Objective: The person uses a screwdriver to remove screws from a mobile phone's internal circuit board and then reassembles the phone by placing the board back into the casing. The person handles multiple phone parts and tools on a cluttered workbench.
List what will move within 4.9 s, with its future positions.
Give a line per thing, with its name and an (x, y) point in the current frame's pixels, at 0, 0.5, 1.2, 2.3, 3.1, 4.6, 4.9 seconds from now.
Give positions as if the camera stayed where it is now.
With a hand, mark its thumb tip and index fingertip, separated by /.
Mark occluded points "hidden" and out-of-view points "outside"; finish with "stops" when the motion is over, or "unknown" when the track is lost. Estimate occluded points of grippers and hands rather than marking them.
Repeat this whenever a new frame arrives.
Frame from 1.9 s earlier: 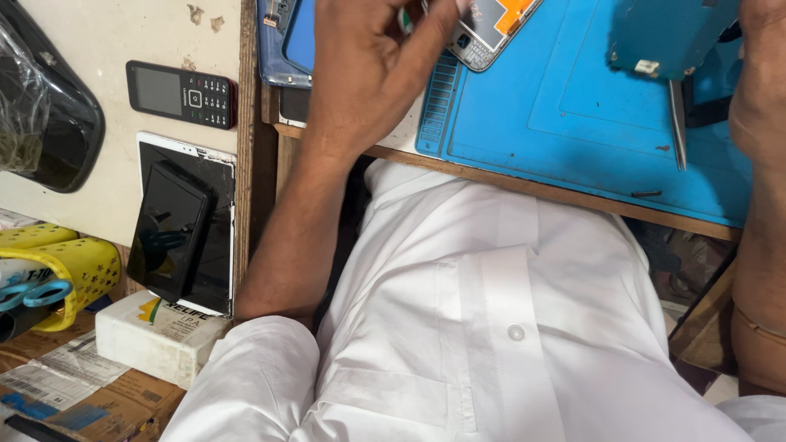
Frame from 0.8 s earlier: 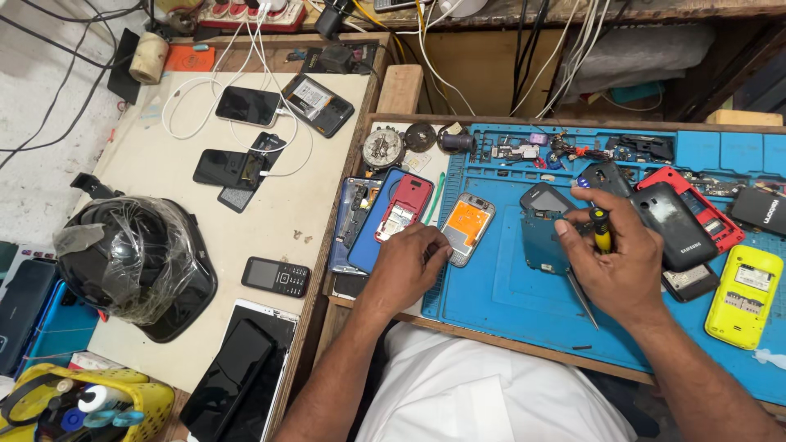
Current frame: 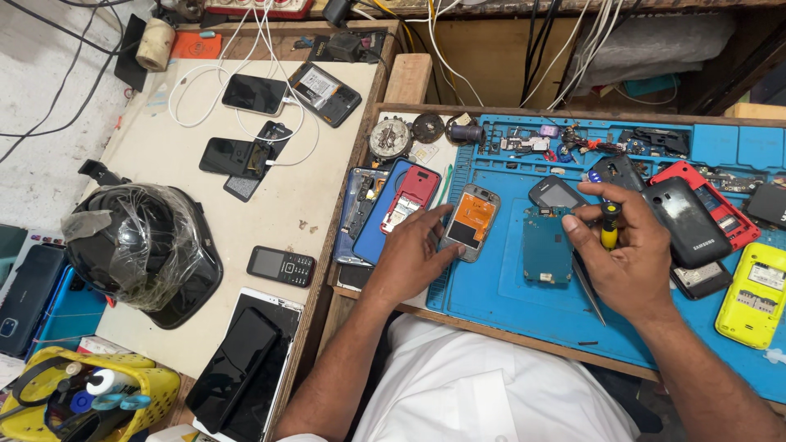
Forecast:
grey phone front casing with orange-backed screen: (470, 222) (472, 172) (523, 188) (514, 190) (517, 190) (446, 171) (454, 178)
phone circuit board, teal on one side with a metal shield on the other: (547, 247) (547, 247) (547, 247) (547, 247) (547, 247) (547, 247) (510, 225)
yellow and black screwdriver: (609, 227) (580, 230) (583, 224) (584, 232) (588, 230) (563, 224) (531, 238)
left hand: (458, 250)/(446, 209) (471, 213)/(465, 192) (504, 216)/(505, 197) (513, 229)/(502, 195) (513, 228)/(504, 192) (461, 189)/(444, 168) (455, 190)/(452, 174)
right hand: (569, 223)/(583, 189) (545, 228)/(554, 198) (538, 219)/(550, 194) (537, 219)/(549, 208) (540, 218)/(551, 207) (521, 231)/(541, 198) (500, 272)/(526, 209)

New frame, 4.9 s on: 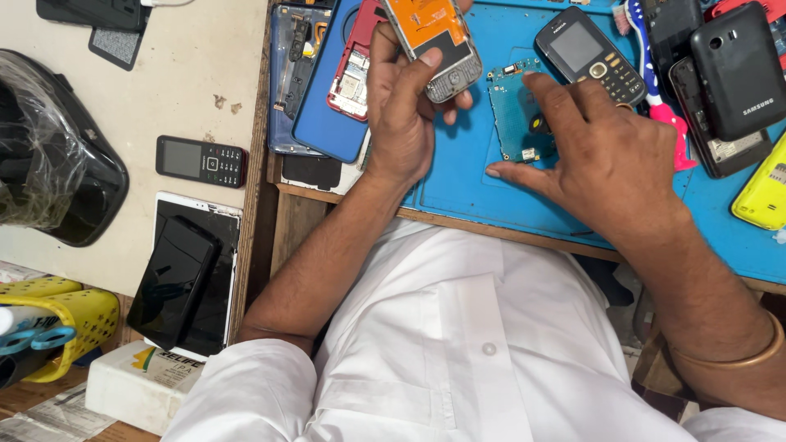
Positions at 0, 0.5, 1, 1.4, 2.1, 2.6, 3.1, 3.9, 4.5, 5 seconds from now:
grey phone front casing with orange-backed screen: (432, 37) (446, 50) (498, 76) (493, 71) (504, 69) (497, 72) (516, 72) (516, 75) (509, 80) (501, 76)
phone circuit board, teal on one side with a metal shield on the other: (518, 113) (559, 84) (571, 54) (587, 53) (528, 87) (512, 74) (531, 74) (527, 78) (520, 80) (506, 76)
yellow and black screwdriver: (540, 124) (598, 105) (668, 85) (674, 84) (616, 118) (590, 130) (592, 127) (585, 137) (588, 136) (574, 143)
left hand: (431, 56)/(426, 28) (438, 70)/(455, 32) (498, 114)/(499, 46) (493, 100)/(494, 39) (499, 101)/(501, 78) (489, 85)/(493, 49) (493, 100)/(501, 92) (507, 115)/(501, 93) (485, 97)/(502, 57) (468, 73)/(495, 48)
right hand: (493, 174)/(537, 80) (571, 101)/(575, 58) (592, 80)/(625, 16) (597, 77)/(630, 36) (544, 109)/(570, 86) (509, 135)/(558, 60) (519, 128)/(559, 43) (513, 134)/(543, 66) (499, 148)/(547, 72) (500, 155)/(538, 82)

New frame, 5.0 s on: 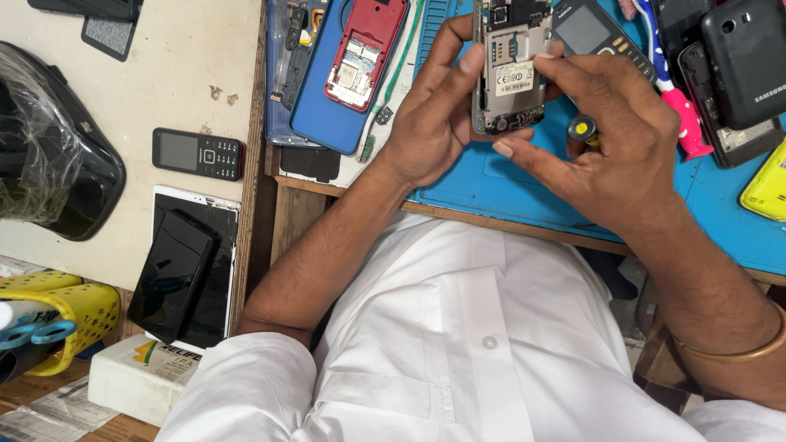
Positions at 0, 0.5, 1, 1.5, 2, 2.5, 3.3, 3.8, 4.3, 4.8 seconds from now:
grey phone front casing with orange-backed screen: (507, 61) (512, 68) (508, 59) (527, 67) (526, 65) (482, 57) (510, 76) (522, 81) (523, 81) (536, 84)
phone circuit board, teal on one side with a metal shield on the other: (513, 61) (517, 68) (509, 60) (525, 73) (523, 71) (481, 59) (508, 79) (521, 86) (522, 86) (533, 90)
yellow and black screwdriver: (583, 133) (577, 146) (586, 132) (627, 115) (631, 110) (612, 108) (549, 128) stops
left hand: (472, 58)/(502, 32) (474, 57)/(502, 41) (480, 53)/(497, 21) (492, 69)/(515, 36) (492, 65)/(523, 29) (458, 41)/(496, 30) (494, 72)/(517, 64) (505, 86)/(524, 70) (510, 92)/(522, 78) (500, 89)/(524, 48)
right hand: (505, 145)/(547, 68) (501, 142)/(546, 72) (516, 126)/(548, 57) (556, 99)/(571, 60) (558, 96)/(570, 65) (530, 119)/(570, 54) (519, 124)/(540, 81) (529, 119)/(544, 104) (543, 107)/(558, 83) (563, 94)/(576, 81)

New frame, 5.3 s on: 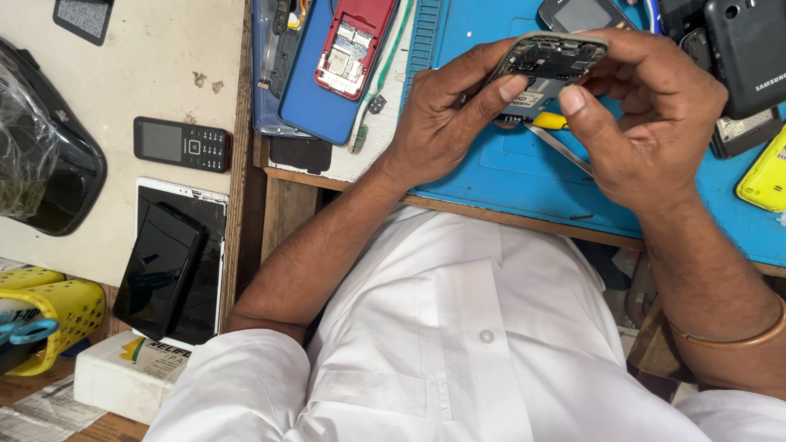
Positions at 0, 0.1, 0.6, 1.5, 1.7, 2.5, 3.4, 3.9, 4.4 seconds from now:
grey phone front casing with orange-backed screen: (544, 74) (548, 71) (547, 90) (527, 55) (547, 71) (551, 86) (555, 68) (558, 59) (557, 66)
phone circuit board, teal on one side with a metal shield on the other: (542, 81) (545, 81) (543, 99) (531, 65) (545, 84) (549, 94) (555, 72) stops
left hand: (512, 95)/(529, 57) (515, 97)/(533, 57) (522, 106)/(538, 80) (498, 74)/(502, 37) (515, 90)/(516, 52) (515, 95)/(513, 71) (519, 99)/(509, 62) (518, 91)/(510, 92) (526, 100)/(525, 84)
right hand: (571, 91)/(585, 50) (581, 88)/(586, 50) (596, 81)/(588, 62) (596, 62)/(599, 41) (567, 79)/(586, 43) (556, 82)/(572, 73) (568, 69)/(612, 9) (564, 79)/(575, 51) (563, 83)/(574, 68)

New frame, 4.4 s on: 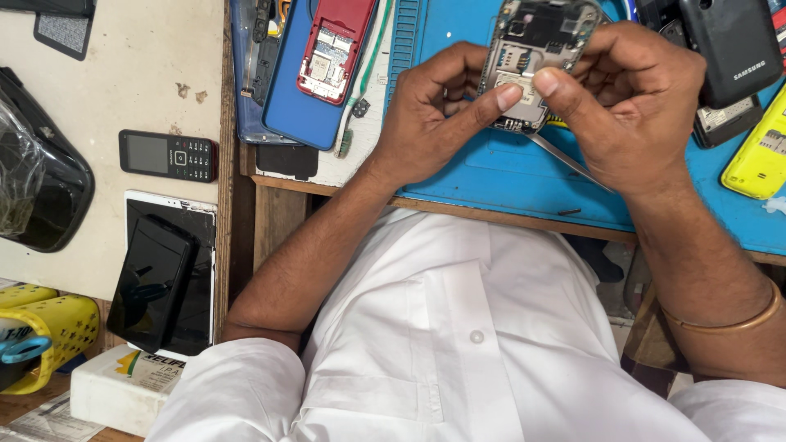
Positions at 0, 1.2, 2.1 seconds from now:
grey phone front casing with orange-backed screen: (537, 61) (429, 45) (451, 55)
left hand: (507, 96)/(507, 80) (383, 16)/(476, 7) (396, 23)/(493, 20)
right hand: (543, 78)/(554, 62) (511, 94)/(513, 72) (458, 160)/(465, 157)

